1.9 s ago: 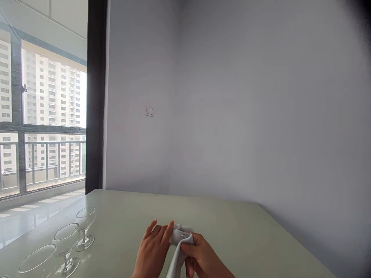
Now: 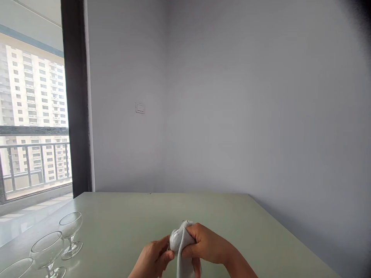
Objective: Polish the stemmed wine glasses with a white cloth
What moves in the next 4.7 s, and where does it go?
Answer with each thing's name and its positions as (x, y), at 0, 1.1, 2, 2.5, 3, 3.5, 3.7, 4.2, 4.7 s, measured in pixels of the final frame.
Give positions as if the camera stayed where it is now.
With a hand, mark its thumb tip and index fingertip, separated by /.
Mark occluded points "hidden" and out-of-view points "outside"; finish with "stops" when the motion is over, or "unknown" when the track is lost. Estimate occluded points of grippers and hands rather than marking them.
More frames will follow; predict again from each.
white cloth: (183, 246) (186, 254) (183, 223) (178, 232) (172, 242) (167, 252) (161, 272) (169, 272) (178, 265)
stemmed wine glass: (176, 242) (177, 253) (175, 230) (169, 225) (161, 233) (149, 228) (140, 226) (162, 231) (211, 206)
left hand: (173, 250)/(174, 249) (178, 264)/(177, 259) (170, 239)/(177, 255) (162, 231)/(161, 224) (167, 235)/(161, 224) (153, 224)/(156, 221) (143, 221)/(142, 217) (168, 237)/(162, 221) (173, 254)/(172, 239)
right hand: (187, 257)/(180, 254) (198, 274)/(192, 275) (178, 227)/(173, 217) unknown

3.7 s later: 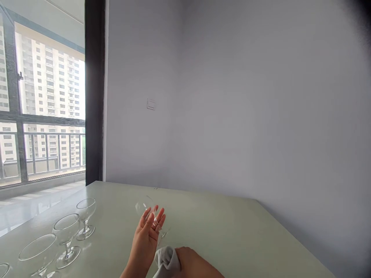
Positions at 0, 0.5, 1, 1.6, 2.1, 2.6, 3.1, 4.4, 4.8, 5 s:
white cloth: (166, 263) (174, 264) (183, 258) (183, 258) (176, 259) (170, 260) (174, 259) hidden (196, 257) (185, 257)
stemmed wine glass: (150, 216) (171, 224) (217, 206) (220, 208) stops
stemmed wine glass: (86, 218) (86, 218) (86, 218) (86, 218) (86, 218) (100, 212) (109, 208) (172, 233) (169, 231) (167, 229)
left hand: (152, 213)/(151, 209) (176, 230)/(170, 215) (178, 247)/(177, 234) (177, 240)/(174, 229) (110, 216)/(89, 223) (105, 210)/(94, 212) (118, 208)/(113, 208) (179, 240)/(178, 238) (183, 238)/(180, 247) (175, 236)/(173, 242)
right hand: outside/(171, 269) (172, 244)/(171, 243) (211, 211)/(213, 215) (218, 218)/(218, 217) unknown

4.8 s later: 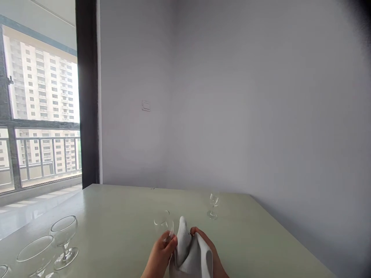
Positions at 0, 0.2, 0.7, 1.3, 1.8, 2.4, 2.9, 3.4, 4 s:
white cloth: (190, 251) (179, 251) (187, 242) (180, 260) (183, 258) (182, 258) (188, 268) (199, 218) (196, 239)
stemmed wine glass: (165, 228) (163, 226) (174, 230) (182, 238) (185, 235) (184, 236) (184, 256) (173, 227) (191, 240)
left hand: (178, 234)/(176, 243) (171, 233)/(169, 239) (162, 236)/(163, 239) (168, 240)/(177, 232) (169, 242)/(176, 233) (171, 241)/(178, 234) (178, 257)/(170, 272) (169, 228)/(175, 240) (186, 245)/(194, 265)
right hand: (196, 228)/(194, 241) (189, 239)/(181, 238) (191, 236)/(186, 231) (186, 238)/(180, 244) (190, 235)/(186, 240) (192, 231)/(188, 237) outside/(194, 277) (199, 237)/(193, 218) (206, 219)/(192, 234)

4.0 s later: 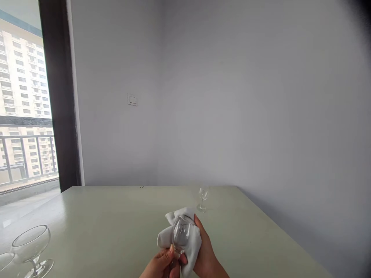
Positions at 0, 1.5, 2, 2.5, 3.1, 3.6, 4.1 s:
white cloth: (184, 236) (161, 246) (166, 254) (162, 266) (152, 261) stops
stemmed wine glass: (180, 237) (149, 228) (146, 223) (140, 224) (164, 238) (226, 202) (221, 198)
left hand: (174, 243)/(182, 261) (154, 227)/(150, 224) (155, 225)/(149, 216) (149, 224)/(134, 213) (169, 241)/(158, 221) unknown
right hand: (194, 214)/(181, 231) (154, 268)/(151, 254) (176, 233)/(162, 241) (169, 238)/(162, 266) (169, 247)/(170, 253) (218, 207)/(219, 212) (214, 205)/(216, 205)

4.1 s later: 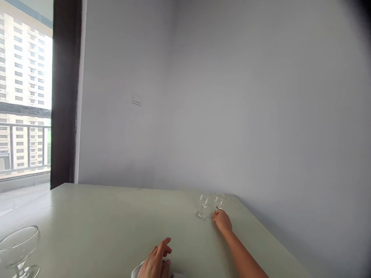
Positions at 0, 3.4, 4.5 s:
white cloth: (145, 272) hidden (189, 276)
stemmed wine glass: (20, 252) (181, 267) (193, 260)
left hand: (162, 263)/(170, 241) (164, 266)/(167, 261) (171, 267)/(168, 258)

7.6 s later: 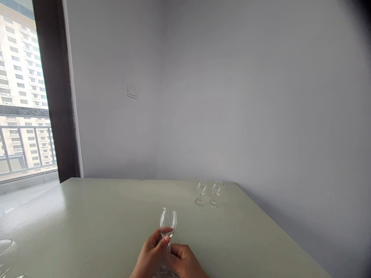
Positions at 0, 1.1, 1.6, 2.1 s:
white cloth: (166, 268) (170, 249) (165, 251) (161, 254)
stemmed wine glass: (168, 229) (152, 225) (165, 231) (150, 216)
left hand: (167, 234)/(171, 231) (159, 226)/(156, 222) (164, 234)/(161, 223) (155, 224)/(150, 218)
right hand: (166, 252)/(162, 263) (174, 239)/(164, 240) unknown

